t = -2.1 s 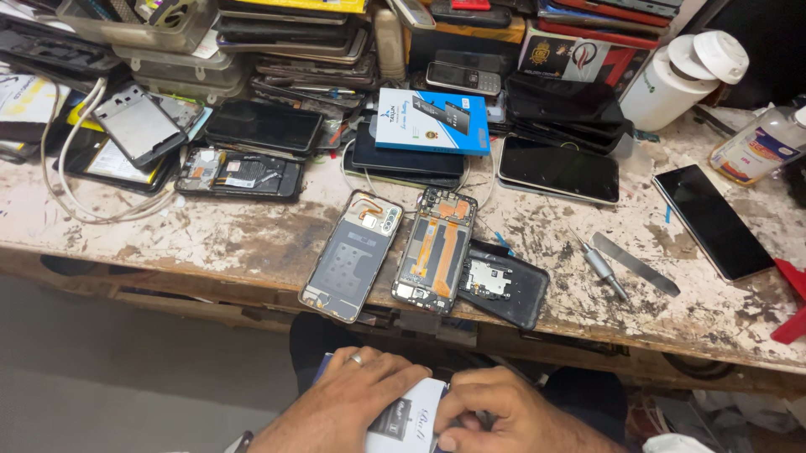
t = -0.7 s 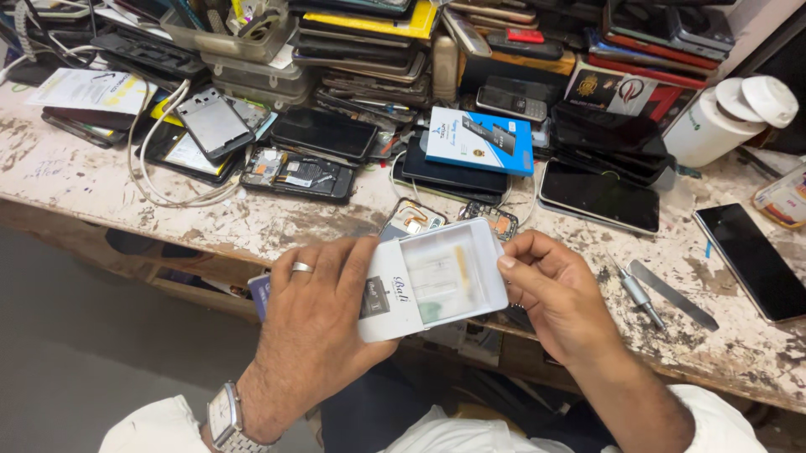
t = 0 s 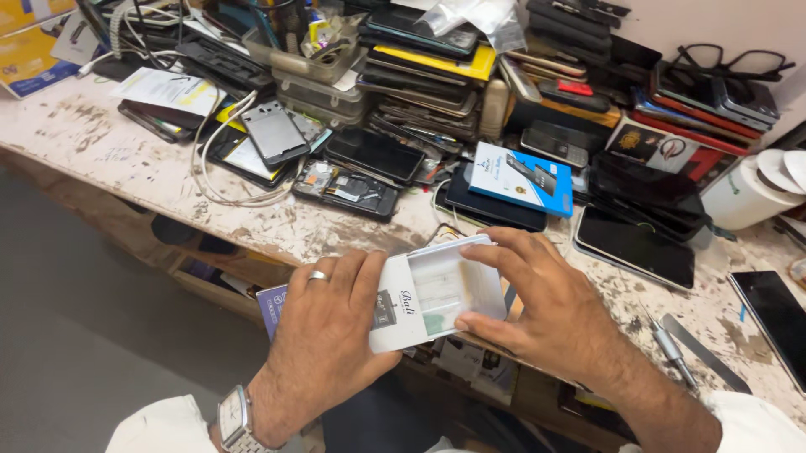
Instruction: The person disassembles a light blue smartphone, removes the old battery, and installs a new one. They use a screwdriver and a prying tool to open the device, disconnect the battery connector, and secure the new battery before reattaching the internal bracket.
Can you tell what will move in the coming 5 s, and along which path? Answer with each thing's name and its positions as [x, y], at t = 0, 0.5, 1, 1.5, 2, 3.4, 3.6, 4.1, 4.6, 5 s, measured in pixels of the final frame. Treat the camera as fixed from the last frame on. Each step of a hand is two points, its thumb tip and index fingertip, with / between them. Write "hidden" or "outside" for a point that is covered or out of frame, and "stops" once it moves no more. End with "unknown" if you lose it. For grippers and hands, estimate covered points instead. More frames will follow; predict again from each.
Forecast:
white and purple battery box: [371, 308] [361, 298] [374, 175] [371, 154] [365, 146] stops
white plastic tray: [443, 287] [429, 272] [462, 183] [513, 187] [505, 265] [490, 245] [487, 252] [474, 250] [468, 249] [433, 239]
clear plastic tray lid: [443, 287] [423, 270] [460, 184] [518, 187] [520, 263] [491, 244] [488, 250] [478, 244] [480, 236] [448, 220]
translucent white battery sleeve: [441, 292] [424, 276] [459, 188] [513, 191] [515, 269] [493, 244] [490, 250] [475, 245] [469, 244] [431, 235]
left hand: [392, 343]/[374, 254] [375, 328]/[354, 236] [388, 228]/[403, 130] [427, 138]/[418, 89] [425, 274]/[449, 280] [462, 271]/[474, 271] [464, 271]/[473, 272] [457, 273]/[467, 261] [449, 259]/[456, 255] [427, 241]/[431, 218]
right hand: [462, 326]/[468, 247] [468, 270]/[475, 231] [509, 185]/[520, 175] [575, 199]/[579, 183] [566, 219]/[549, 194] [495, 320]/[510, 242] [500, 323]/[506, 247] [500, 304]/[495, 253] [492, 285]/[494, 237] [468, 252]/[473, 205]

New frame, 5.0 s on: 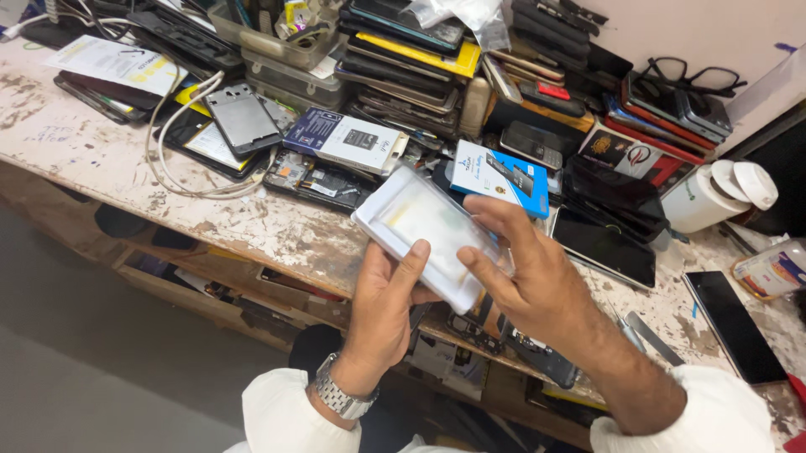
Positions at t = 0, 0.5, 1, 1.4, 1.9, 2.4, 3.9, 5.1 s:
white plastic tray: [418, 239] [397, 207] [363, 221] [369, 199] [379, 151] [328, 125] stops
clear plastic tray lid: [447, 224] [431, 158] [375, 94] [360, 113] hidden hidden hidden hidden
translucent white battery sleeve: [422, 237] [396, 206] [359, 219] [367, 195] [433, 100] [543, 243] [509, 378] [507, 369]
silver Bali battery with yellow edges: hidden hidden hidden hidden hidden [545, 245] [517, 376] [515, 367]
left hand: [420, 243]/[421, 219] [384, 211]/[383, 186] [343, 228]/[343, 202] [356, 209]/[363, 184] [364, 150]/[369, 146] [442, 240]/[441, 206] [500, 312]/[566, 375] [494, 302]/[564, 379]
right hand: [462, 255]/[469, 209] [451, 165]/[441, 139] [420, 141]/[390, 99] [391, 232]/[388, 193] [462, 130]/[460, 117] [574, 268]/[559, 254] [564, 368]/[561, 359] [551, 359]/[558, 354]

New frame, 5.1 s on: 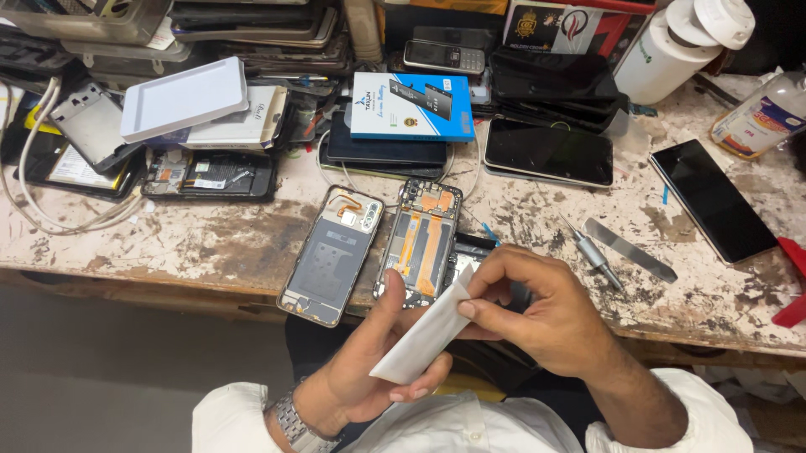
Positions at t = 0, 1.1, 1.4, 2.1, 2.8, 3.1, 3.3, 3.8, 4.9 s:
translucent white battery sleeve: [426, 330] [449, 271] [446, 274] [304, 170] [187, 83] stops
silver Bali battery with yellow edges: [426, 330] [453, 272] [462, 275] [514, 247] [460, 303] [502, 314] [564, 280] [537, 277] [532, 293]
opened smartphone chassis: [419, 242] [419, 242] [419, 242] [419, 242] [419, 242] [419, 242] [419, 242] [425, 246] [462, 266]
left hand: [382, 267]/[487, 325] [408, 254]/[407, 239] [400, 246]/[398, 238] [128, 20]/[104, 35] [456, 312]/[463, 291] [494, 333]/[502, 312] [504, 358]/[507, 339] [415, 236]/[381, 236] [432, 286]/[436, 251]
right hand: [467, 309]/[474, 301] [508, 280]/[528, 262] [508, 284]/[531, 268] [567, 262]/[590, 248] [543, 266]/[519, 249] [529, 311]/[526, 297] [593, 272]/[588, 258] [568, 269]/[565, 257] [559, 286]/[575, 258]

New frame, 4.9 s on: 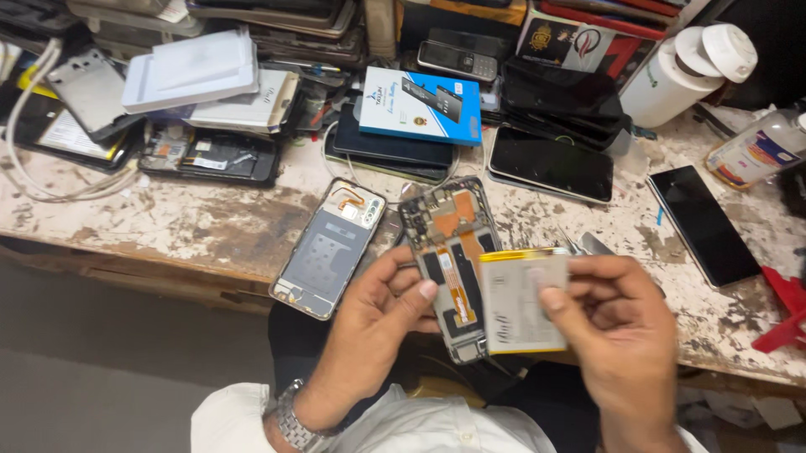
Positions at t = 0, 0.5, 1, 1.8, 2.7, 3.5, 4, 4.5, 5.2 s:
silver Bali battery with yellow edges: [525, 302] [480, 300] [474, 297] [466, 303] [450, 306] [443, 306] [446, 303] [437, 338] [441, 347]
opened smartphone chassis: [456, 271] [456, 269] [462, 276] [462, 285] [449, 289] [440, 287] [443, 287] [440, 319] [444, 328]
left hand: [427, 287]/[433, 253] [428, 292]/[439, 258] [434, 293]/[440, 258] [430, 298]/[440, 267] [421, 297]/[428, 268] [422, 302]/[419, 272] [426, 304]/[423, 268] [436, 322]/[429, 286] [436, 328]/[433, 296]
right hand: [553, 298]/[571, 271] [501, 296]/[517, 261] [494, 290]/[505, 259] [490, 298]/[505, 259] [487, 319]/[487, 288] [478, 313]/[475, 291] [483, 320]/[482, 278] [463, 310]/[461, 283] [495, 317]/[502, 299]

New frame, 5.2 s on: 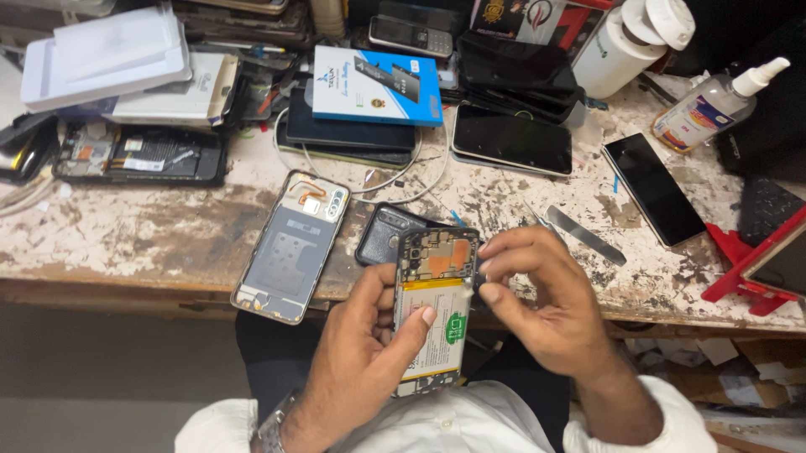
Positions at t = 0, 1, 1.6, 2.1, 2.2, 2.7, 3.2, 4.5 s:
silver Bali battery with yellow edges: [432, 331] [446, 334] [444, 335] [441, 336] [442, 336] [448, 334] [446, 331] [444, 326]
left hand: [426, 313]/[418, 281] [432, 332]/[412, 300] [436, 344]/[410, 314] [430, 340]/[407, 307] [429, 340]/[408, 307] [429, 338]/[412, 308] [433, 335]/[413, 300] [438, 332]/[418, 302]
right hand: [482, 295]/[489, 276] [474, 290]/[487, 289] [459, 309]/[474, 308] [466, 326]/[481, 285] [469, 316]/[468, 285] [475, 297]/[478, 287] [474, 291]/[487, 275] [465, 279]/[458, 265]

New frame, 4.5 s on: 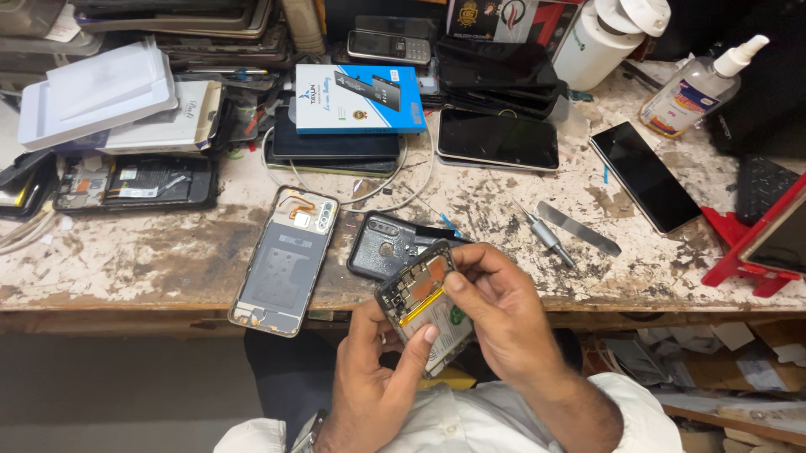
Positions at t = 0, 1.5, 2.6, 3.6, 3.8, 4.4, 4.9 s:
silver Bali battery with yellow edges: [436, 327] [416, 336] [361, 329] [373, 326] [374, 343] [381, 359] [407, 347]
opened smartphone chassis: [428, 311] [413, 317] [354, 314] [370, 314] [371, 329] [378, 345] [403, 335]
black and silver internal bracket: hidden hidden [428, 261] [445, 255] [447, 254] [458, 257] [471, 258]
left hand: [430, 334]/[408, 305] [409, 325]/[396, 296] [336, 315]/[326, 283] [358, 310]/[348, 274] [364, 302]/[356, 277] [383, 303]/[372, 277] [405, 328]/[386, 273]
right hand: [454, 279]/[446, 265] [443, 289]/[438, 276] [447, 239]/[448, 221] [468, 253]/[462, 234] [478, 255]/[475, 236] [493, 263]/[485, 244] [502, 267]/[499, 249]

